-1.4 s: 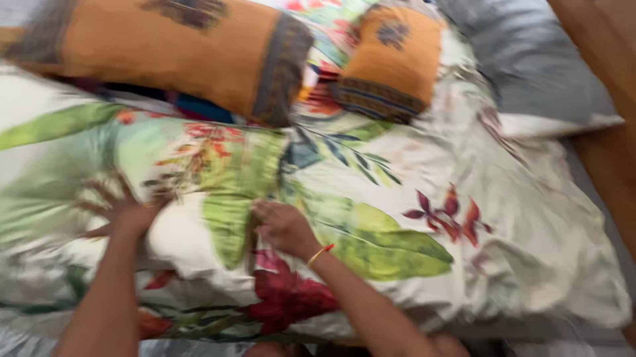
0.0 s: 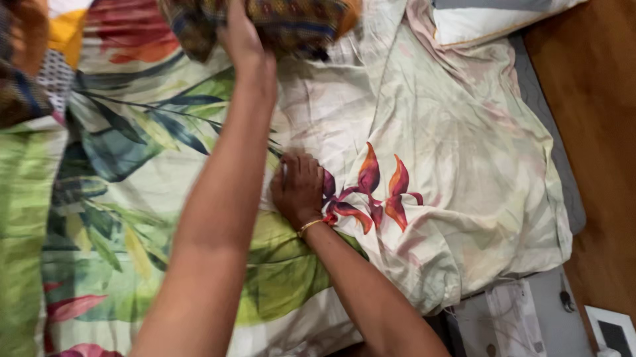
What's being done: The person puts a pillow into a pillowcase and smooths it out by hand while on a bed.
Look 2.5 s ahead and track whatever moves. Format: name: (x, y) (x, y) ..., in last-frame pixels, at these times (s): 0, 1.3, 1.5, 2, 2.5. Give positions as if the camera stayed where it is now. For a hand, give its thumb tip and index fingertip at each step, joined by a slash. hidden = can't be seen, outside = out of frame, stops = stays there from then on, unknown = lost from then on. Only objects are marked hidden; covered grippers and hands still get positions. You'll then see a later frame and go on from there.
orange pillow with elephant print: (263, 15) outside outside outside outside
left hand: outside (123, 315)/(70, 289) (65, 323)/outside (137, 341)/(89, 302) outside/(46, 339)
right hand: (278, 170)/(284, 158) (364, 194)/(354, 169) (325, 259)/(329, 239) (401, 223)/(435, 203) (391, 272)/(380, 263)

